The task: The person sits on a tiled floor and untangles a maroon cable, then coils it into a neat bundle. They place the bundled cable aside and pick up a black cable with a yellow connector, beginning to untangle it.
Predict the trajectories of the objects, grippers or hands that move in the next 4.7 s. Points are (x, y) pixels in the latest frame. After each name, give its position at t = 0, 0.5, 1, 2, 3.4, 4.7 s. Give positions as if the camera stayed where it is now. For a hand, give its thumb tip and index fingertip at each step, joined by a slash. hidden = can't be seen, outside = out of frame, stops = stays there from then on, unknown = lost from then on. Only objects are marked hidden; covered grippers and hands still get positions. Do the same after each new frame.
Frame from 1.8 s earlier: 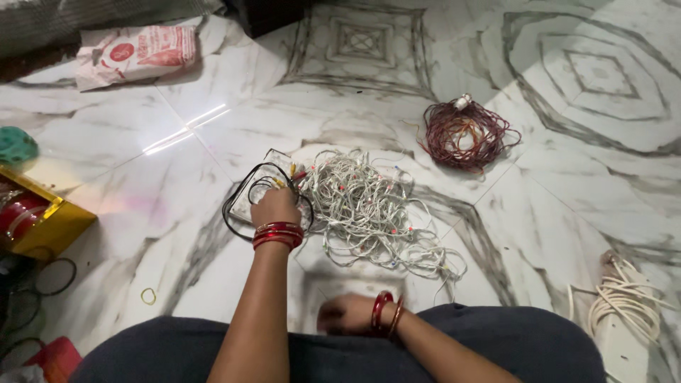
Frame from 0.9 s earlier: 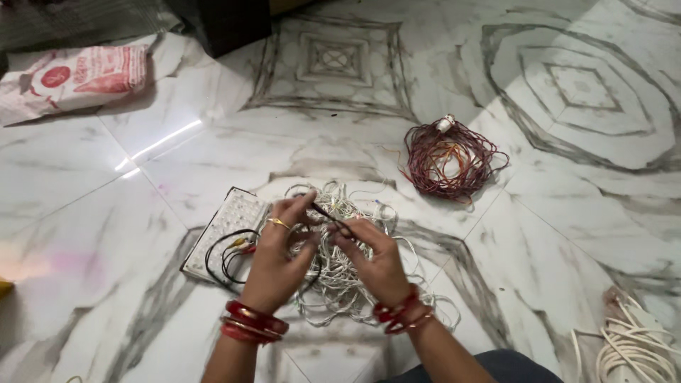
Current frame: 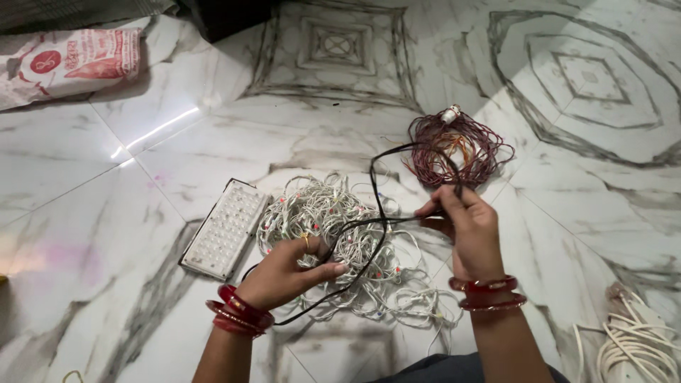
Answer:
black cable with yellow, red and white plugs: (381, 220) (345, 198) (335, 194) (368, 249) (278, 187) (349, 254)
left hand: (335, 266)/(325, 270) (194, 195)/(199, 217) (107, 220)/(126, 227) (333, 249)/(336, 280) (146, 192)/(150, 205) (344, 251)/(340, 287)
right hand: (447, 187)/(436, 194) (473, 186)/(476, 186) (506, 179)/(491, 181) (447, 181)/(434, 193) (447, 191)/(442, 182) (355, 245)/(354, 231)

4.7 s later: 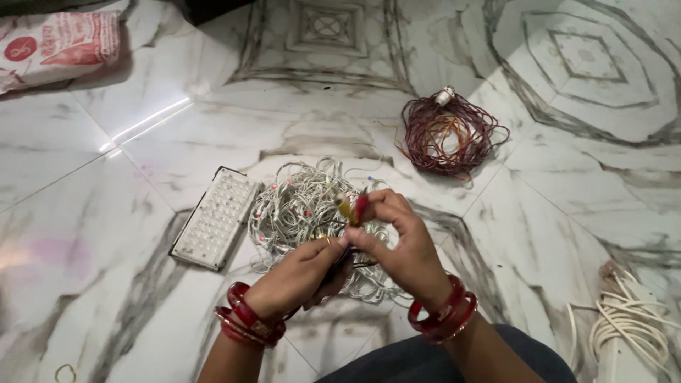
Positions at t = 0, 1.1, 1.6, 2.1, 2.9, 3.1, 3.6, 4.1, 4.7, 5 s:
black cable with yellow, red and white plugs: (347, 243) (337, 256) (330, 262) (314, 260) (324, 256) (328, 262) (322, 263) (334, 271) (338, 248) (341, 253)
left hand: (342, 240)/(340, 276) (332, 228)/(344, 250) (318, 219)/(318, 250) (290, 206)/(301, 228) (320, 218)/(329, 242) (315, 213)/(330, 233) (328, 239)/(321, 245) (325, 225)/(337, 249) (338, 231)/(344, 239) (340, 229)/(351, 235)
right hand: (353, 233)/(352, 219) (354, 240)/(352, 229) (349, 244)/(340, 235) (337, 273)/(340, 266) (343, 291)/(345, 274) (333, 301)/(336, 289) (331, 292)/(335, 279) (349, 271)/(344, 247) (354, 234)/(351, 231) (348, 240)/(347, 232)

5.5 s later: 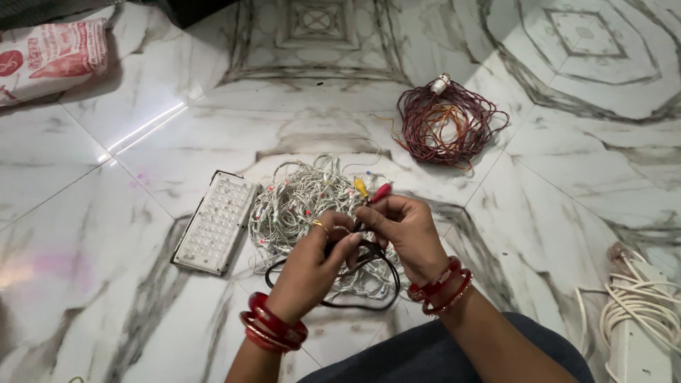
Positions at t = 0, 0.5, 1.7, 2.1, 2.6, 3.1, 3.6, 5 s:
left hand: (357, 237)/(354, 233) (344, 226)/(339, 233) (354, 238)/(354, 242) (341, 226)/(338, 235) (339, 221)/(341, 230) (338, 219)/(338, 231) (322, 215)/(335, 228) (344, 238)/(354, 236)
right hand: (364, 212)/(365, 215) (361, 230)/(342, 206) (351, 235)/(338, 214) (353, 225)/(346, 210) (366, 221)/(355, 207) (362, 217)/(355, 200) (362, 224)/(346, 207) (369, 218)/(359, 223)

